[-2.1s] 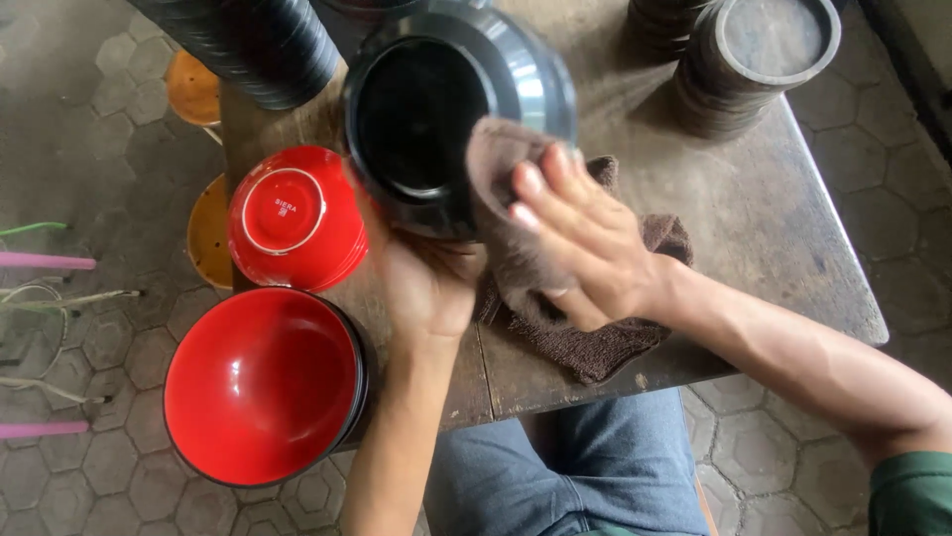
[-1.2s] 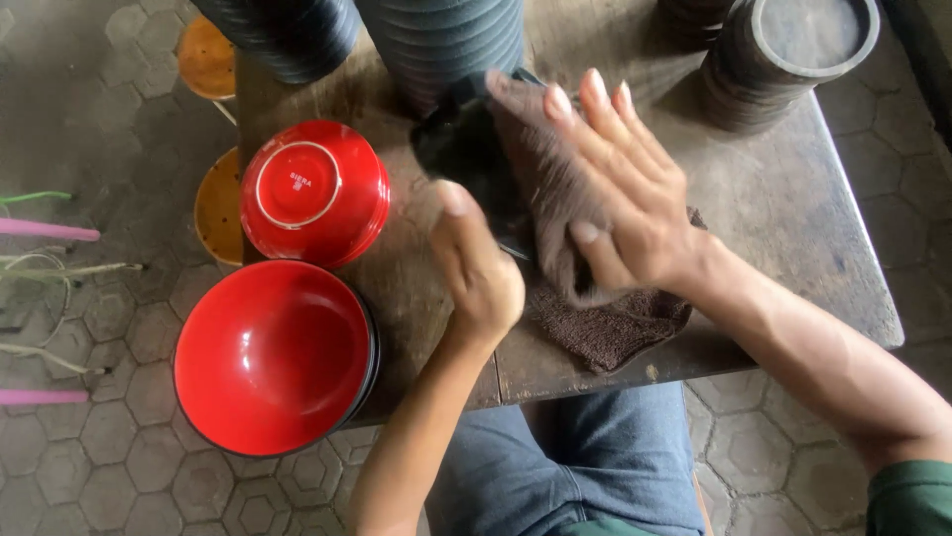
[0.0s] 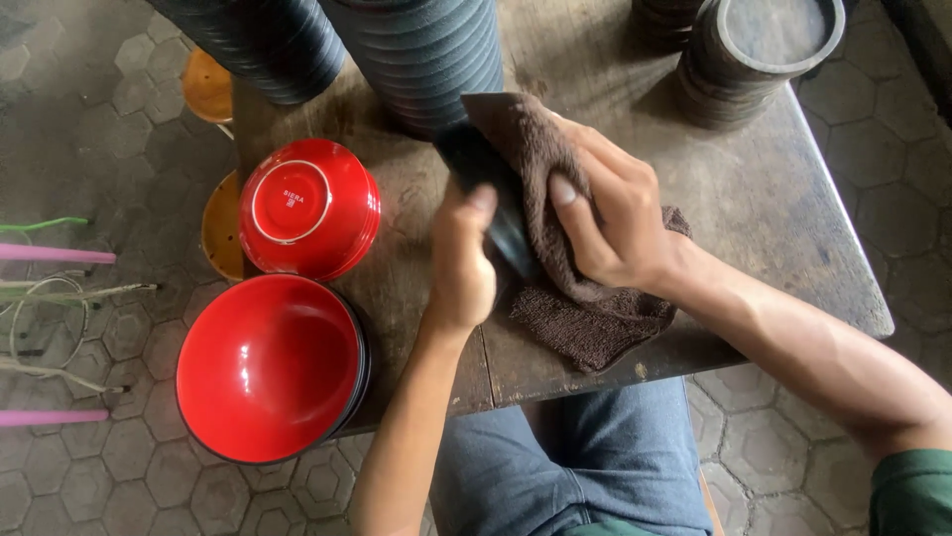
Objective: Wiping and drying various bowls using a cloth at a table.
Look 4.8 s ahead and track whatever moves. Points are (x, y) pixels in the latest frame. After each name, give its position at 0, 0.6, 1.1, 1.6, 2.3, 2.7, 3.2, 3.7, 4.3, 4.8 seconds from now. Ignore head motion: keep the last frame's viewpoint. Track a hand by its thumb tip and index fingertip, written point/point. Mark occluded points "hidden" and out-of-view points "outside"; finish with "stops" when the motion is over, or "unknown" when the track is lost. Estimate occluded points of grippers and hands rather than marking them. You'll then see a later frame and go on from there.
black bowl with red interior: (491, 197) (490, 199) (396, 157) (493, 150) (425, 152) (419, 146) (415, 151) (432, 155) (401, 149) (435, 157)
brown wiping cloth: (547, 186) (534, 198) (535, 203) (509, 224) (513, 198) (501, 217) (541, 186) (547, 180) (501, 199) (553, 178)
left hand: (478, 192)/(501, 153) (463, 160)/(479, 178) (265, 190)/(323, 124) (450, 204)/(454, 253) (324, 186)/(374, 128) (306, 188)/(351, 130) (311, 193)/(347, 120) (334, 189)/(390, 131) (304, 180)/(345, 124) (329, 174)/(371, 118)
right hand: (559, 186)/(523, 138) (557, 194)/(509, 128) (575, 242)/(534, 166) (552, 263)/(516, 188) (548, 254)/(508, 201) (545, 281)/(518, 255) (564, 223)/(537, 180) (573, 205)/(538, 147) (543, 242)/(500, 194) (584, 188)/(543, 114)

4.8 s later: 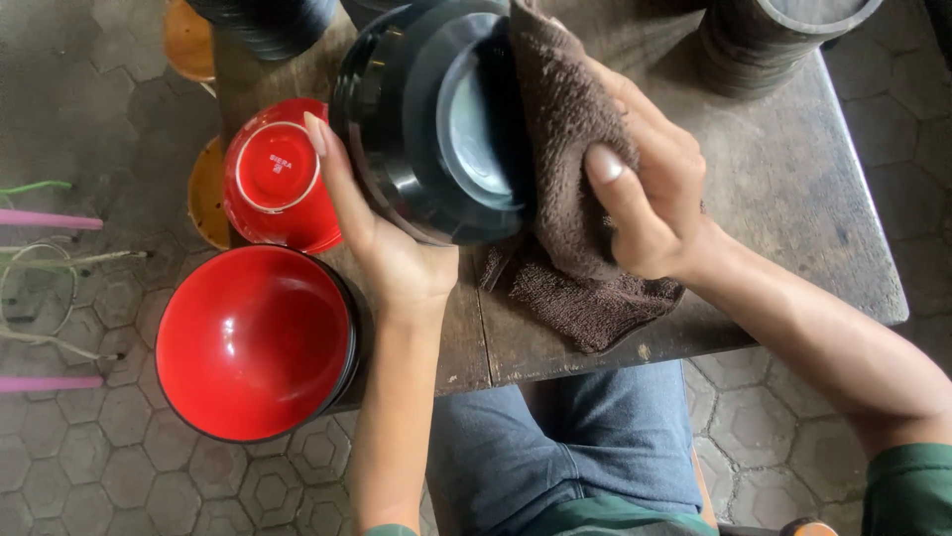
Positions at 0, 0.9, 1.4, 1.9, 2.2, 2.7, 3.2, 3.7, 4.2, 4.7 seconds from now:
black bowl with red interior: (434, 122) (476, 137) (361, 115) (519, 108) (512, 118) (526, 133) (541, 137) (494, 128) (531, 142) (535, 149)
brown wiping cloth: (565, 149) (585, 149) (517, 201) (538, 208) (617, 155) (655, 70) (600, 127) (545, 187) (487, 248) (482, 249)
left hand: (315, 137)/(362, 74) (399, 161)/(415, 188) (235, 205)/(238, 106) (485, 202)/(476, 247) (616, 210)/(530, 234) (500, 210)/(440, 148) (448, 194)/(439, 131) (430, 163)/(381, 91) (438, 197)/(417, 161) (509, 158)/(521, 126)
right hand: (601, 160)/(557, 74) (618, 141)/(576, 69) (534, 216)/(503, 162) (567, 247)/(517, 165) (613, 60)/(579, 63) (620, 84)/(626, 95) (686, 65)/(654, 74) unknown

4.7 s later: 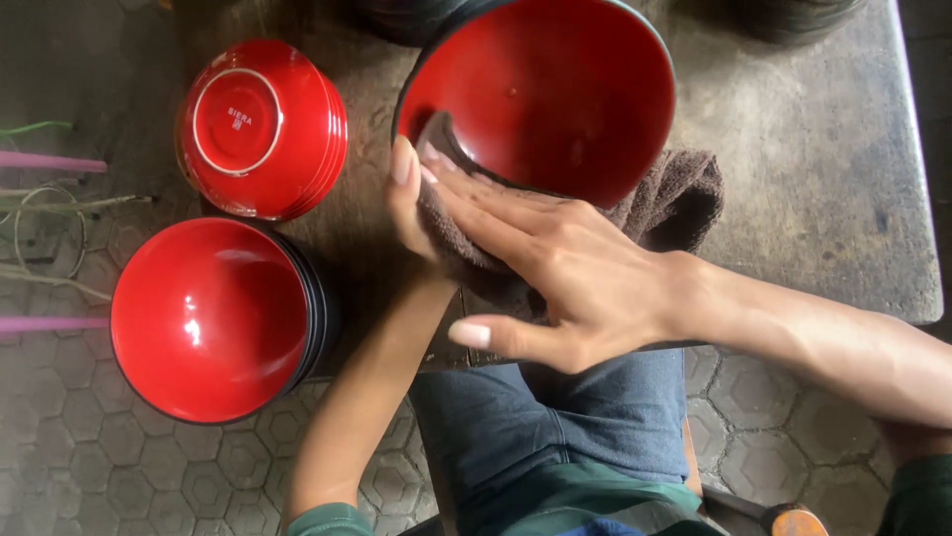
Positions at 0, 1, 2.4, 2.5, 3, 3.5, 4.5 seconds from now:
black bowl with red interior: (535, 101) (594, 110) (478, 93) (466, 88) (479, 91) (441, 85) (615, 70)
brown wiping cloth: (461, 226) (492, 190) (509, 184) (479, 163) (489, 158) (499, 148) (553, 170)
left hand: (502, 113)/(523, 71) (511, 157)/(545, 176) (445, 191)/(384, 37) (428, 177)/(368, 36) (385, 156)/(376, 31) (344, 111)/(344, 26) (467, 148)/(488, 25)
right hand: (447, 317)/(437, 182) (475, 348)/(423, 199) (458, 261)/(489, 105) (463, 276)/(465, 158) (469, 291)/(467, 157) (466, 262)/(479, 122) (621, 274)/(523, 154)

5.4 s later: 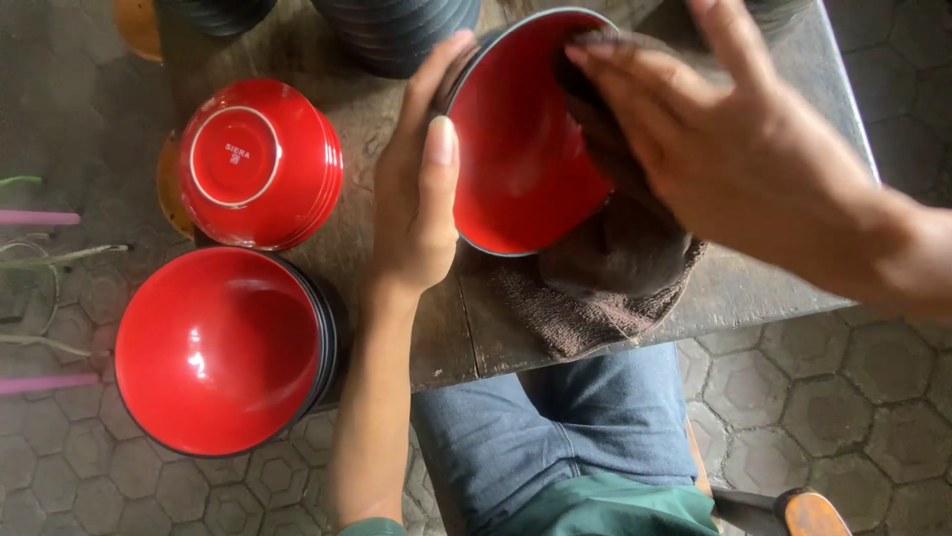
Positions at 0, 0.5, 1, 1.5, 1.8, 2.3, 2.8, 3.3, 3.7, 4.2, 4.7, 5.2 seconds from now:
black bowl with red interior: (528, 134) (538, 173) (558, 121) (584, 87) (633, 91) (517, 91) (533, 99) (552, 86) (546, 81) (576, 89) (555, 119) (522, 113)
brown wiping cloth: (617, 208) (629, 216) (590, 204) (547, 144) (556, 124) (578, 147) (486, 172) (489, 144) (552, 175) (668, 159) (563, 225) (604, 213)
left hand: (435, 129)/(458, 43) (469, 140)/(502, 74) (466, 151)/(473, 53) (468, 180)/(407, 61) (487, 188)/(470, 69) (499, 170)/(476, 47) (385, 123)/outside (424, 122)/(427, 14) (452, 147)/(435, 32) (512, 226)/(486, 75) (449, 121)/(470, 34) (417, 136)/(406, 47)
right hand: (654, 156)/(585, 81) (647, 152)/(548, 89) (604, 199)/(571, 111) (564, 183)/(524, 47) (534, 232)/(527, 49) (621, 137)/(570, 32) (475, 296)/(467, 162) (484, 241)/(483, 113) (531, 196)/(542, 120) (795, 99)/(738, 91) (528, 272)/(567, 180) (637, 170)/(636, 137)

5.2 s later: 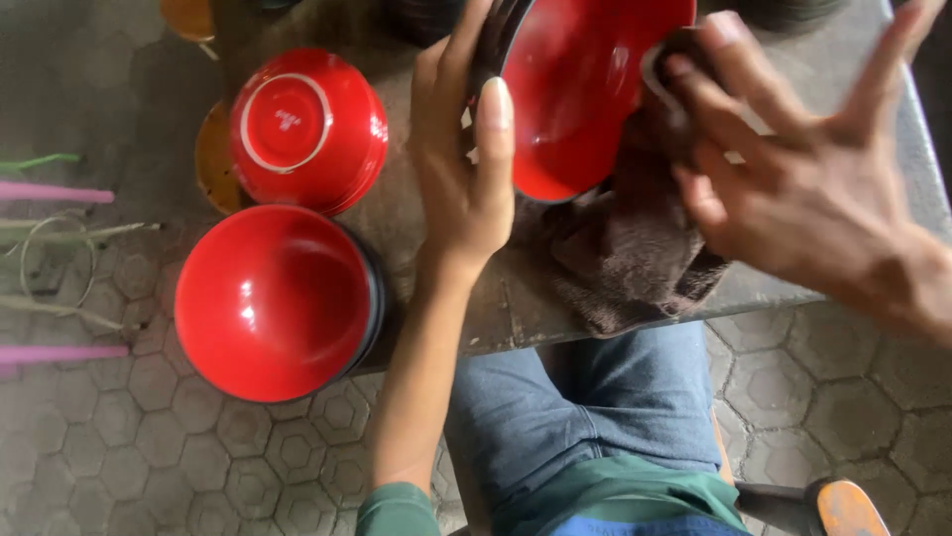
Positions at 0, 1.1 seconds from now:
black bowl with red interior: (580, 82) (279, 299)
brown wiping cloth: (647, 194) (451, 251)
left hand: (485, 95)/(479, 7) (137, 375)/(137, 307)
right hand: (685, 150)/(686, 116) (300, 217)/(272, 171)

